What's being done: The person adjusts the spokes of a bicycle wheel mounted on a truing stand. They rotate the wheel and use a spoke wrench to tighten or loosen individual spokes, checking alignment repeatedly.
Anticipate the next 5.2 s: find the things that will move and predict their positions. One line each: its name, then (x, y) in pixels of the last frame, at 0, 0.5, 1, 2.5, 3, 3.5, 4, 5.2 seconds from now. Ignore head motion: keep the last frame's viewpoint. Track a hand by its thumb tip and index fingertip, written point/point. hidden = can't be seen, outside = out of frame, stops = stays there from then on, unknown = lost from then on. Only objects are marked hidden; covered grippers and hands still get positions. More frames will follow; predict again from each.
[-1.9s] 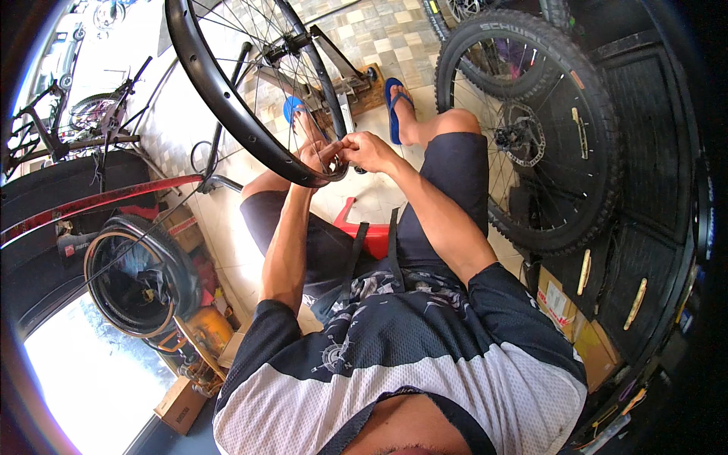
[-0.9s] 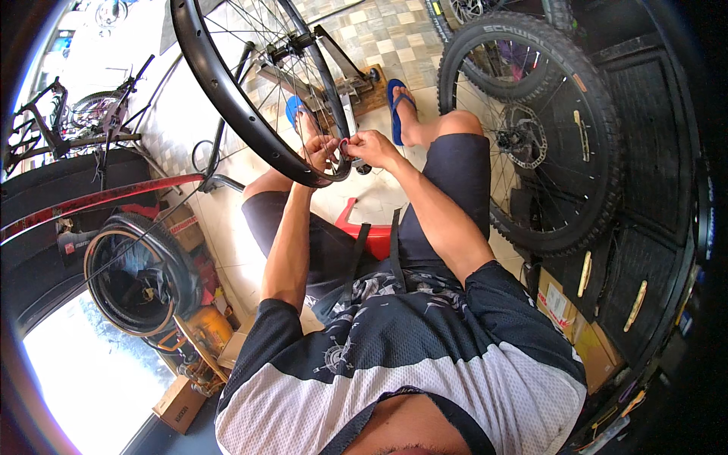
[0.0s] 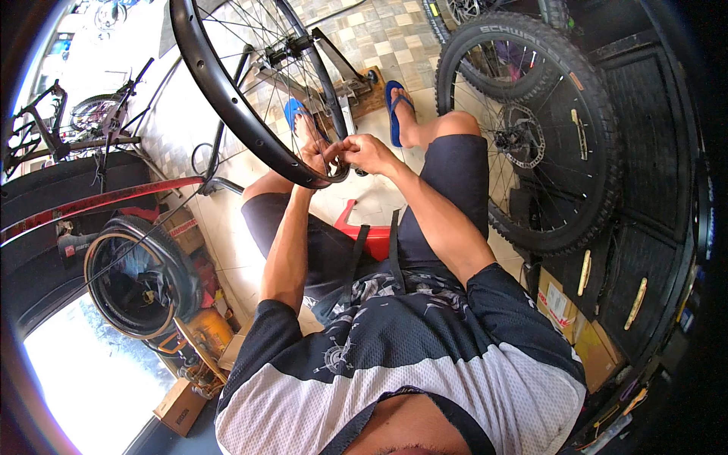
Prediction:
left hand: (338, 141)/(336, 151) (333, 147)/(333, 153) (339, 143)/(328, 156) (337, 142)/(332, 154) (330, 137)/(330, 150) (338, 145)/(329, 157) (324, 135)/(324, 153) (333, 142)/(334, 146)

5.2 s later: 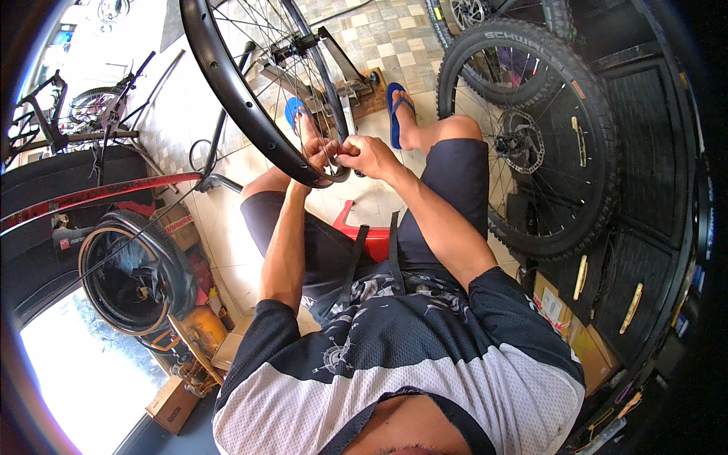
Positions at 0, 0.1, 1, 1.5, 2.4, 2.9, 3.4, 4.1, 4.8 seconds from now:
black tireless spoked bicycle wheel: (271, 80) (269, 79) (269, 79) (268, 80) (271, 86) (275, 87) (321, 95) (348, 90) (334, 113)
small red spoke wrench: (337, 152) (337, 154) (344, 146) (340, 152) (354, 133) (359, 125) (368, 132) (375, 125) (382, 118)
left hand: (334, 142)/(335, 146) (335, 147)/(336, 152) (338, 140)/(335, 152) (340, 146)/(334, 158) (318, 128)/(332, 129) (331, 125)/(337, 124) (344, 128)/(345, 121) (347, 127)/(348, 122) (334, 126)/(329, 117)
right hand: (338, 160)/(346, 154) (338, 160)/(345, 154) (343, 155)/(348, 153) (340, 158)/(344, 154) (357, 135)/(362, 134) (359, 127)/(364, 125) (368, 132)/(373, 132) (368, 133)/(375, 131) (387, 122)/(391, 117)

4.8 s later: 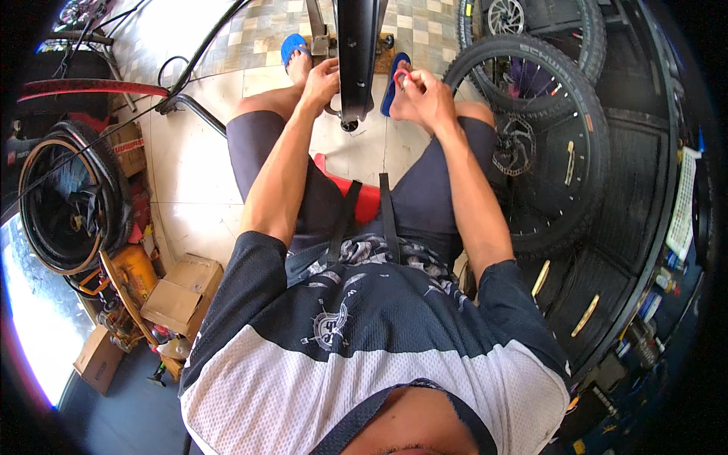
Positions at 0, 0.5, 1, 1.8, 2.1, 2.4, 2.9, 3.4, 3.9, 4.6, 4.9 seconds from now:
black tireless spoked bicycle wheel: (357, 55) (356, 51) (356, 48) (284, 4) stops
small red spoke wrench: (402, 77) (419, 82) (418, 82) (418, 86) (415, 87) (406, 68) hidden hidden hidden hidden hidden
left hand: (350, 68)/(344, 59) (351, 74)/(340, 64) (344, 62)/(341, 66) (290, 52)/(291, 58) (280, 69)/(280, 75) (275, 83)/(274, 89) (305, 92)/(303, 93) (319, 104)/(315, 119) (319, 110)/(317, 123) (319, 113)/(317, 127) (318, 102)/(314, 113)
right hand: (406, 82)/(410, 80) (424, 86)/(428, 83) (420, 87)/(426, 83) (420, 90)/(418, 86) (420, 90)/(415, 85) (411, 77)/(400, 76) (386, 55)/(381, 71) (350, 93)/(346, 99) (347, 90)/(340, 93) (355, 100)/(340, 112) (361, 134)/(360, 140)

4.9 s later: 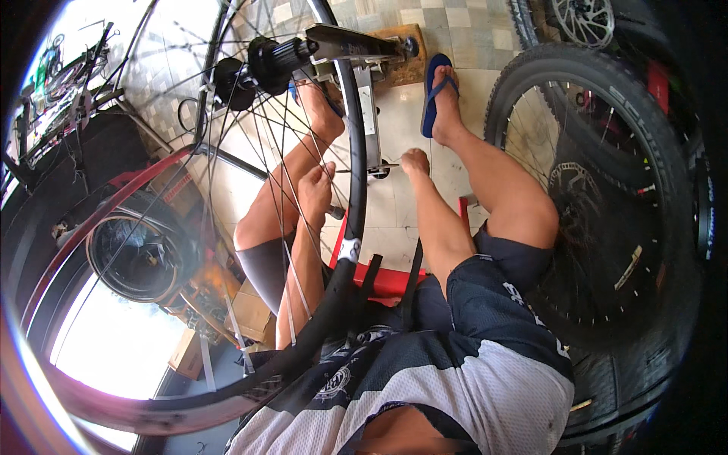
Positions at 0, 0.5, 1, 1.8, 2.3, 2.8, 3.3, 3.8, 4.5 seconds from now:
black tireless spoked bicycle wheel: (199, 165) (199, 165) (199, 165) (199, 165) (199, 165) (199, 165) (332, 109) (285, 224) (306, 164)
small red spoke wrench: hidden hidden hidden hidden hidden hidden (465, 149) (427, 132) (428, 140)
left hand: (331, 163)/(334, 168) (252, 219)/(249, 207) (248, 207)/(259, 206) (251, 204)/(262, 202) (251, 204)/(261, 202) (253, 198)/(257, 195) (309, 114)/(317, 107) (270, 168)/(283, 154) (293, 138)/(304, 132)
right hand: (403, 152)/(404, 156) (393, 166)/(404, 154) (387, 194)/(395, 183) (391, 198)/(399, 190) (391, 198)/(399, 190) (391, 176)/(401, 167) (456, 162)/(451, 131) (432, 161)/(426, 140) (430, 161)/(426, 140)

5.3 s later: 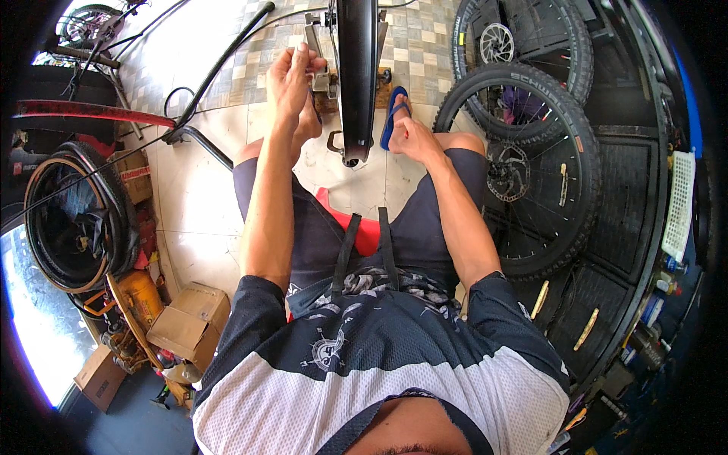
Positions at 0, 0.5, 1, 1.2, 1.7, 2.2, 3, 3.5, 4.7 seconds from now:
left hand: (304, 44)/(314, 56) (316, 84)/(321, 97) (319, 91)/(322, 106) (321, 94)/(324, 107) (344, 88)/(339, 90) (350, 63)/(348, 63) (335, 93)/(336, 87) (339, 89)/(340, 82) (333, 90)/(338, 96)

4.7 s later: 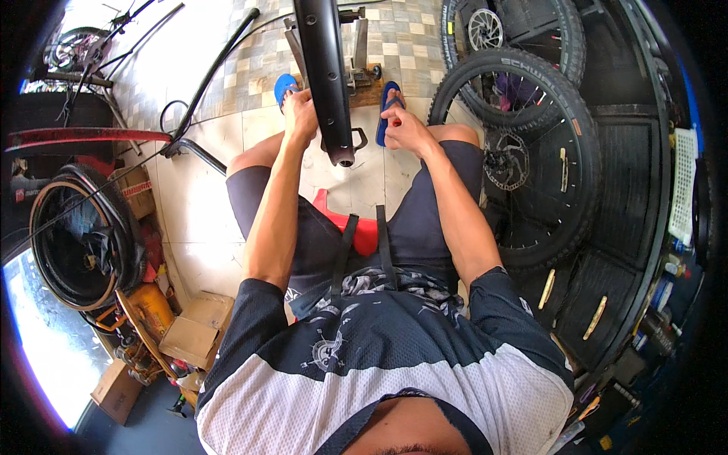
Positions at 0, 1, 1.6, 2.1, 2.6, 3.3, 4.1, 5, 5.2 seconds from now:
black tireless spoked bicycle wheel: (325, 71) (278, 56) (278, 54) (275, 55) (282, 58) (348, 74) (349, 83) (290, 72) (285, 71)
small red spoke wrench: (389, 121) (343, 128) (342, 130) (343, 131) (343, 125) (375, 122) (371, 127) (346, 128) (348, 130)
left hand: (321, 92)/(327, 97) (336, 117)/(332, 119) (340, 125)/(335, 133) (340, 126)/(332, 134) (325, 112)/(322, 122) (341, 119)/(340, 121) (341, 122)/(341, 126) (343, 127)/(335, 133) (342, 127)/(337, 130)
right hand: (389, 129)/(384, 118) (340, 133)/(347, 134) (343, 137)/(345, 135) (345, 139)/(345, 135) (349, 129)/(350, 126) (368, 127)/(372, 126) (358, 132)/(361, 130) (345, 135)/(346, 131) (345, 136)/(346, 132)

